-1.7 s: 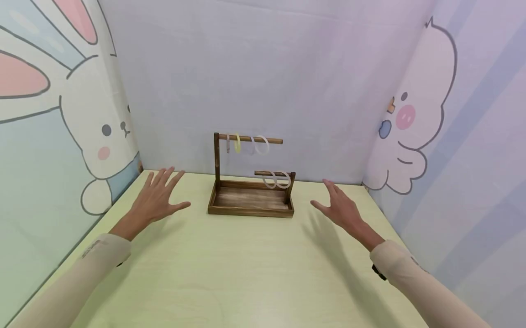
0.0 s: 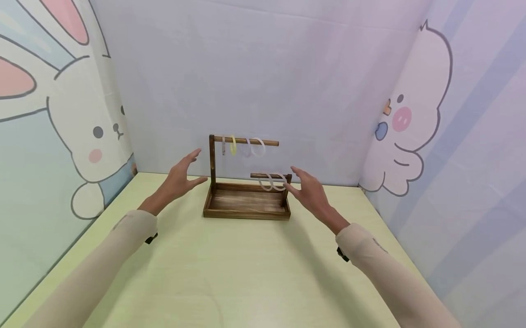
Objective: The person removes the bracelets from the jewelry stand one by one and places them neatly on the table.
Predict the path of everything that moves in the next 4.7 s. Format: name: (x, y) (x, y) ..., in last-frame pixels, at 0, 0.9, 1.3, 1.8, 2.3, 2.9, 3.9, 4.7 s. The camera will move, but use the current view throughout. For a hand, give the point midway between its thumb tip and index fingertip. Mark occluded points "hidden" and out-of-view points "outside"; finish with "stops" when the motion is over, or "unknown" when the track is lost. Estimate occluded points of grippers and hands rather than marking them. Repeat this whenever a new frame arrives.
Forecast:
left hand: (200, 165) (205, 156) (208, 153) (209, 150) stops
right hand: (289, 177) (279, 167) (272, 163) (265, 158) (262, 154) (261, 152) (262, 150) (272, 150)

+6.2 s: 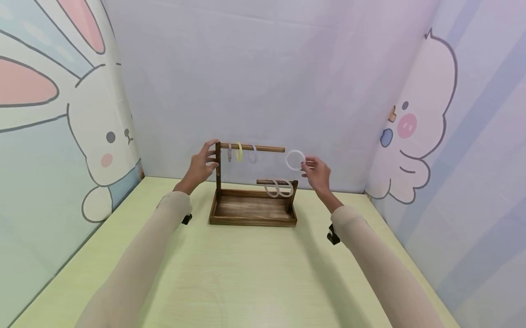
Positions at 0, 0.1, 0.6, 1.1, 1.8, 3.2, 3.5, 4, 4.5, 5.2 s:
white bangle bracelet: (295, 160) (296, 161) (293, 164) (286, 167) (270, 177) (230, 211) (223, 220) (217, 228) stops
right hand: (303, 161) (304, 162) (302, 164) (294, 167) (279, 175) (238, 209) (230, 219) (223, 227) stops

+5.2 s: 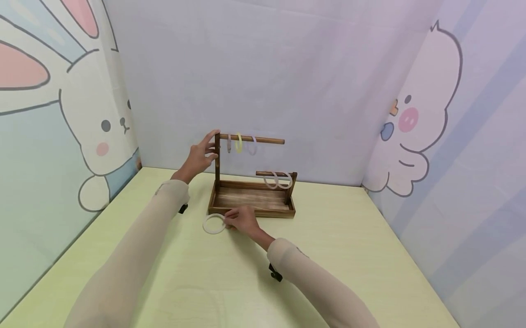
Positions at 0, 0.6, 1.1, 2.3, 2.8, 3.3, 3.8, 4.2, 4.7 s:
right hand: (222, 221) (224, 221) (224, 223) (242, 195) (244, 183) (249, 169) (253, 157) (254, 151) (253, 148)

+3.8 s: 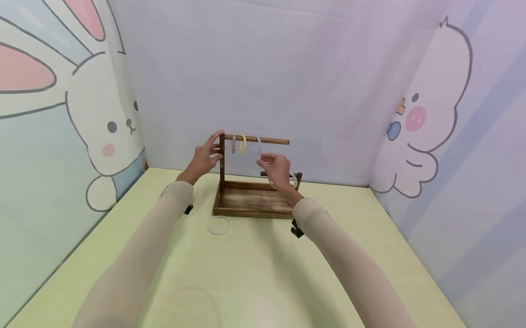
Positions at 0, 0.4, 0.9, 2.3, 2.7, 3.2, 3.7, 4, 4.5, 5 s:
lavender bangle bracelet: (256, 146) (256, 146) (256, 146) (259, 148) (265, 148) (273, 149) (281, 150) (282, 150) (288, 150) (294, 151)
right hand: (257, 158) (259, 151) (257, 149) (263, 148) (268, 148) (277, 150) (285, 150) (287, 150) (295, 150) (301, 153)

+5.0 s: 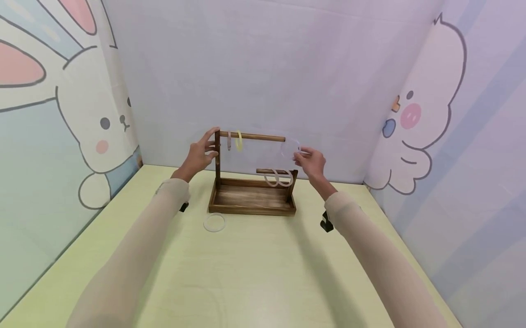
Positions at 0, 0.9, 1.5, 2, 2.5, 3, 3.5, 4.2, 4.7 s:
lavender bangle bracelet: (290, 149) (282, 155) (269, 164) (260, 172) (253, 184) (244, 199) (240, 213) (238, 219) (238, 222)
right hand: (297, 150) (290, 155) (278, 162) (268, 171) (261, 183) (251, 199) (247, 212) (246, 218) (247, 220)

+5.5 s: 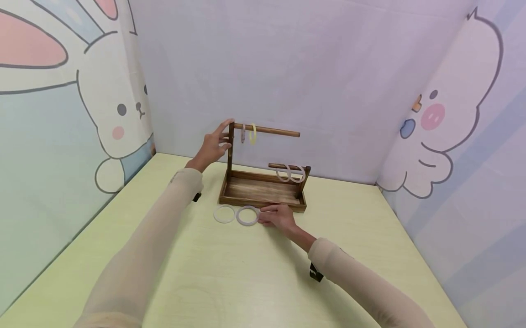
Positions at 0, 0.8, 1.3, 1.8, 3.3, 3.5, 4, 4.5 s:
right hand: (259, 215) (260, 215) (260, 215) (260, 207) (261, 174) (260, 170) (259, 160) (258, 151)

